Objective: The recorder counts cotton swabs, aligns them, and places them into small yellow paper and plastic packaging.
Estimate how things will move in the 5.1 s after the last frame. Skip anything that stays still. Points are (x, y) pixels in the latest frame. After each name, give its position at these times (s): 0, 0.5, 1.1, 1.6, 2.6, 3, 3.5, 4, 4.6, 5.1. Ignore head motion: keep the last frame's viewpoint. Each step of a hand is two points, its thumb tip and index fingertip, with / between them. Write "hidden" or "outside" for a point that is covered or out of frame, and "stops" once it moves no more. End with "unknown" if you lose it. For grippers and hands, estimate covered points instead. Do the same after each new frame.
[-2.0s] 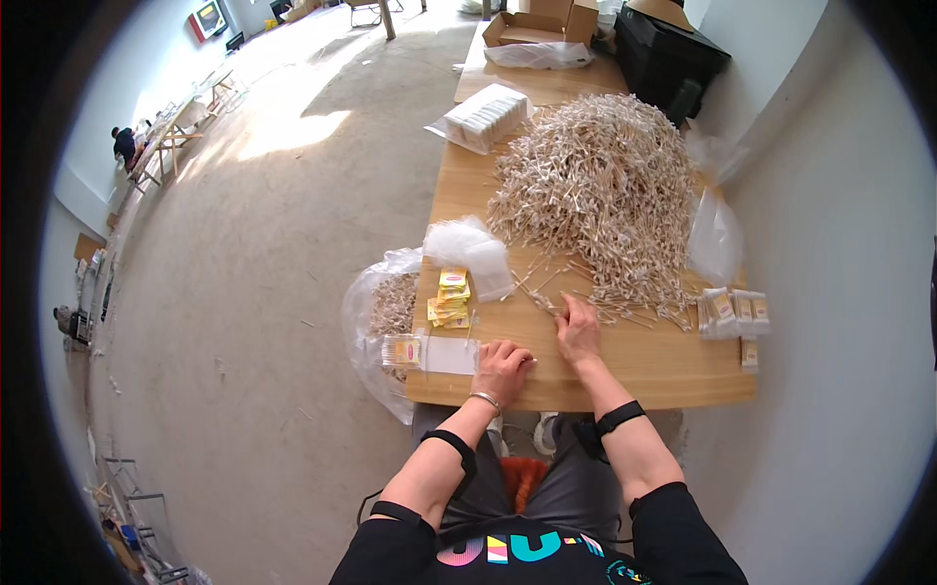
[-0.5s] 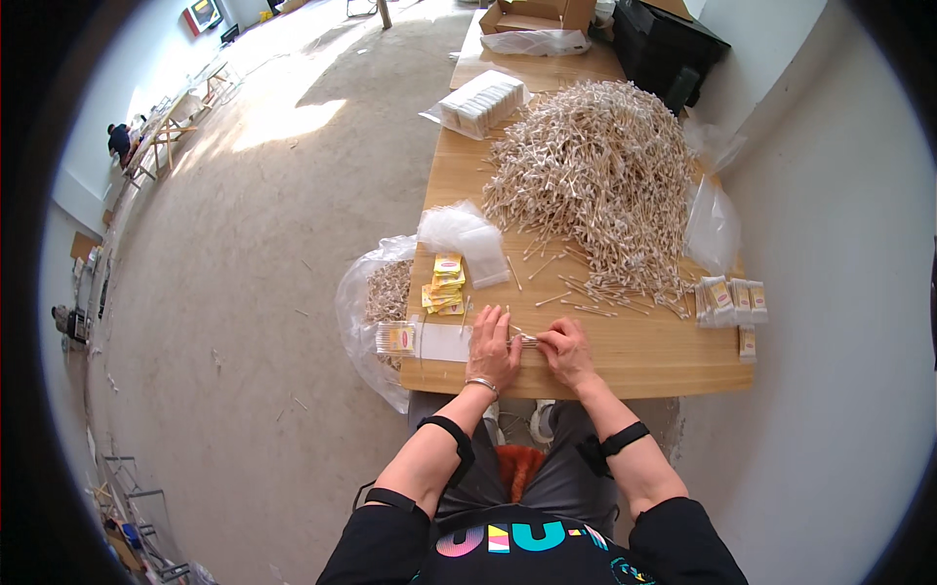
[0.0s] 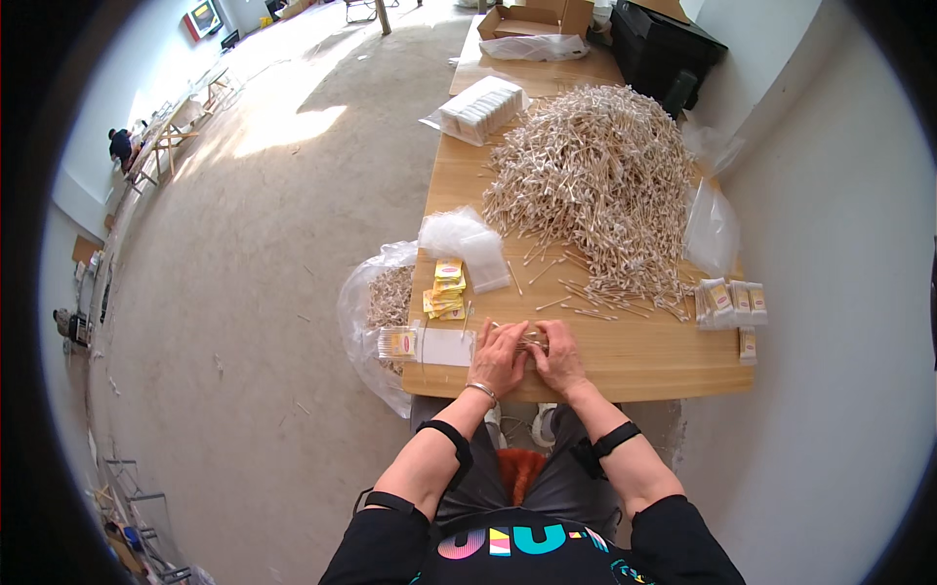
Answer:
small bunch of cotton swabs: (533, 339) (536, 344) (512, 343) (507, 347) (531, 343) (536, 340) (514, 347) (509, 334) (517, 344) (506, 341)
left hand: (527, 358)/(527, 329) (527, 357)/(526, 332) (484, 334)/(466, 311) (470, 329)/(470, 311) (538, 359)/(523, 317) unknown
right hand: (532, 345)/(531, 331) (556, 320)/(550, 307) (527, 346)/(527, 339) (524, 355)/(524, 342) (556, 337)/(560, 320) (554, 336)/(560, 320) (524, 353)/(538, 320) (507, 356)/(523, 312) (547, 346)/(562, 317) (516, 354)/(521, 317)

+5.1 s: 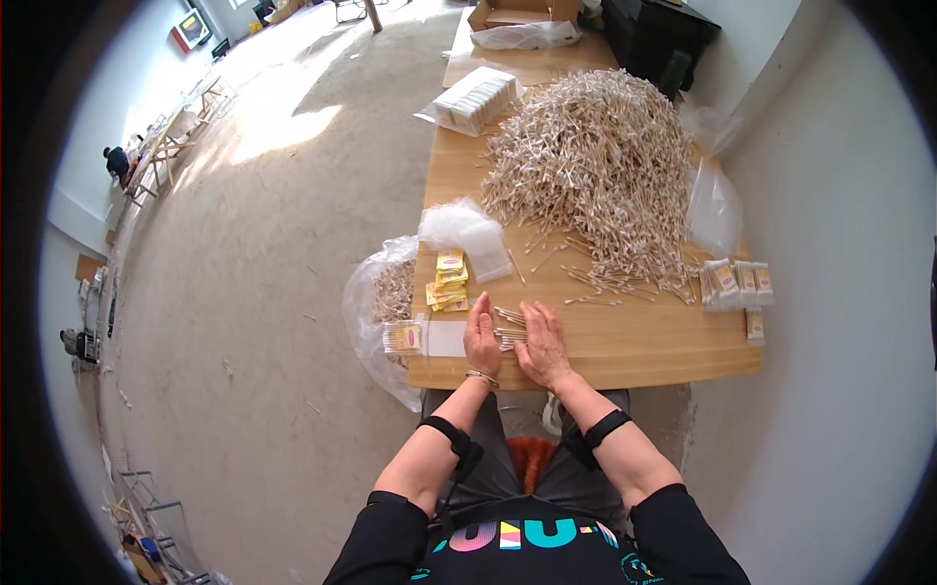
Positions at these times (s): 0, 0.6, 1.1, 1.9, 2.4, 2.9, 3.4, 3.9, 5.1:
right hand: (521, 343)/(525, 306) (526, 328)/(528, 301) (533, 341)/(527, 322) (533, 350)/(535, 342) (521, 329)/(530, 299) (502, 367)/(520, 317) (502, 360)/(518, 311) (519, 332)/(526, 302) (499, 362)/(527, 319)

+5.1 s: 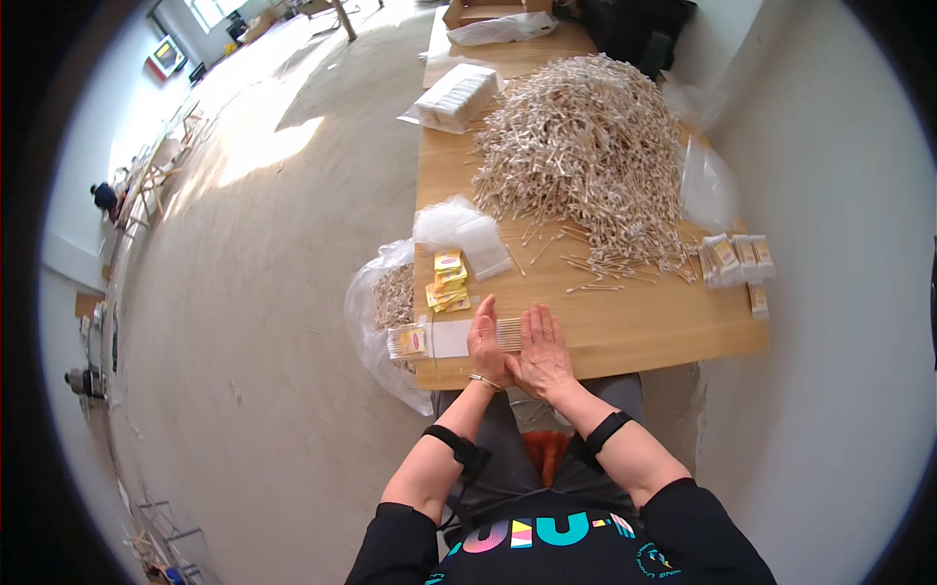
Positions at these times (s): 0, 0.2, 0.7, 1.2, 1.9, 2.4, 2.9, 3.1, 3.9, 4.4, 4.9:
left hand: (484, 311)/(492, 294) (478, 310)/(486, 295) (505, 354)/(503, 333) (520, 379)/(514, 346) unknown
right hand: (506, 357)/(531, 311) (508, 362)/(529, 313) (507, 365)/(529, 310) (507, 362)/(528, 311) (506, 363)/(529, 310) (513, 361)/(529, 310) (516, 360)/(528, 310) (516, 359)/(528, 311) (510, 358)/(529, 310) (507, 360)/(527, 314) (494, 362)/(513, 318)

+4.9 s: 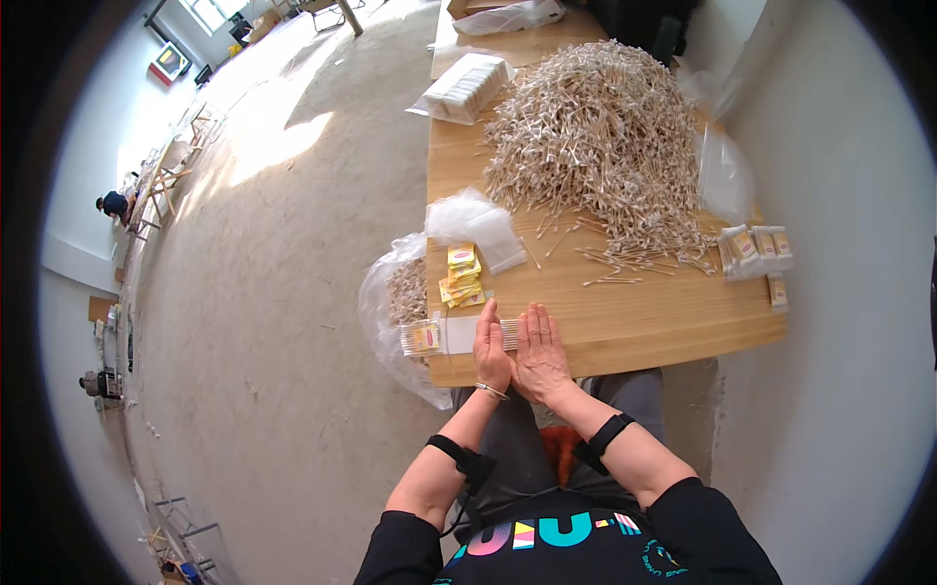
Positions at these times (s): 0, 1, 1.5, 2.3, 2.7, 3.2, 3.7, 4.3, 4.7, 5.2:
small bunch of cotton swabs: (511, 335) (458, 335) (449, 335) hidden hidden hidden hidden hidden hidden hidden
left hand: (502, 326)/(495, 304) (416, 324)/(404, 314) (413, 321)/(425, 315) (411, 315)/(428, 305) (413, 319)/(424, 310) (430, 320)/(413, 301) (550, 329)/(557, 304) (553, 329)/(554, 322) (549, 329)/(553, 307) (550, 326)/(554, 306)
right hand: (507, 359)/(526, 313) (451, 360)/(475, 312) (434, 366)/(455, 318) (428, 337)/(439, 303) (425, 341)/(429, 310) (546, 263)/(547, 253) (561, 329)/(555, 322) (569, 306)/(566, 297) (589, 279)/(587, 265) (584, 312)/(579, 301)

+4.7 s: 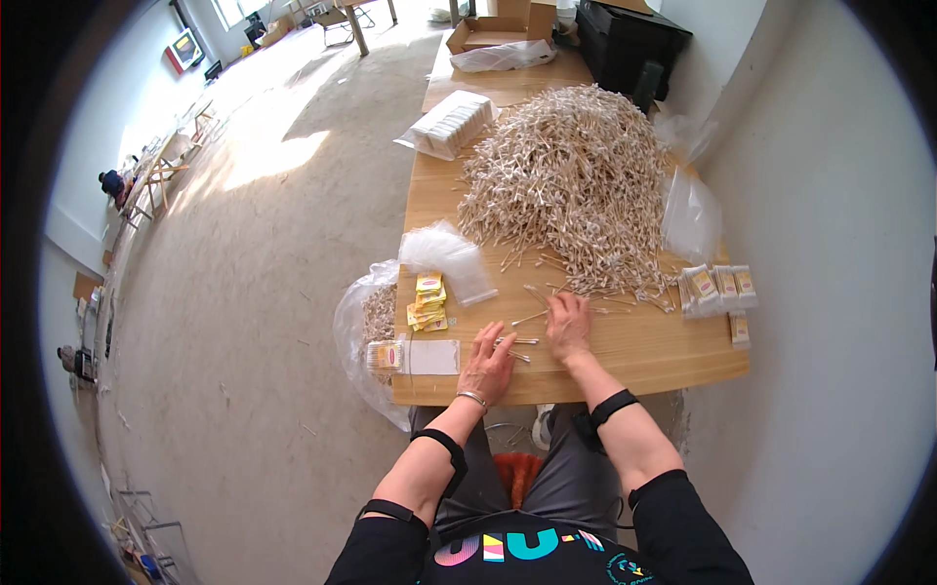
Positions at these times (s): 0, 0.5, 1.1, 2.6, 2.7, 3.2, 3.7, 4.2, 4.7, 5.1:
small bunch of cotton swabs: (520, 350) (524, 352) (527, 352) (529, 352) (530, 351) (517, 345) (501, 351) (497, 346) (497, 356) (499, 345)
left hand: (508, 357)/(512, 336) (510, 355)/(513, 336) (516, 359)/(517, 349) (513, 355)/(513, 346) (513, 354)/(515, 346) (508, 358)/(507, 327) (487, 351)/(490, 320) (482, 348)/(485, 321) stops
right hand: (549, 313)/(548, 299) (542, 344)/(538, 332) (578, 330)/(579, 319) (567, 350)/(568, 347) (574, 346)/(573, 343) (535, 335)/(532, 333) (504, 370)/(513, 330) (498, 372)/(507, 329) (495, 391)/(506, 345) (498, 373)/(511, 327)

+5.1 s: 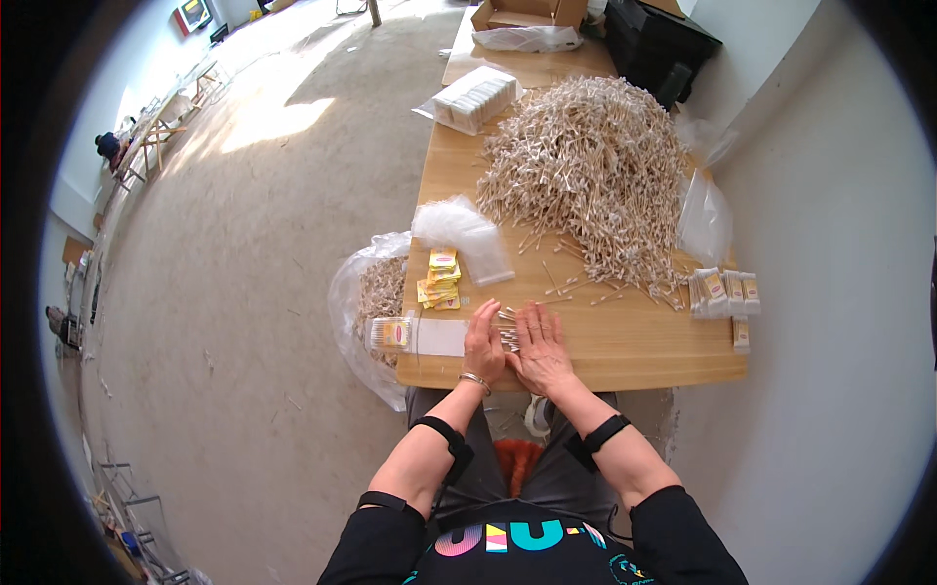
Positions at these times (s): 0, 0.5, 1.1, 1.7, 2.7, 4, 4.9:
left hand: (492, 328)/(496, 304) (493, 325)/(494, 302) (489, 323)/(485, 298) (473, 312)/(476, 294) (475, 311)/(479, 293) unknown
right hand: (506, 357)/(523, 311) (506, 353)/(525, 305) (526, 329)/(533, 298) (508, 336)/(524, 300) (525, 317)/(530, 293) (511, 326)/(525, 294) (487, 360)/(514, 313)

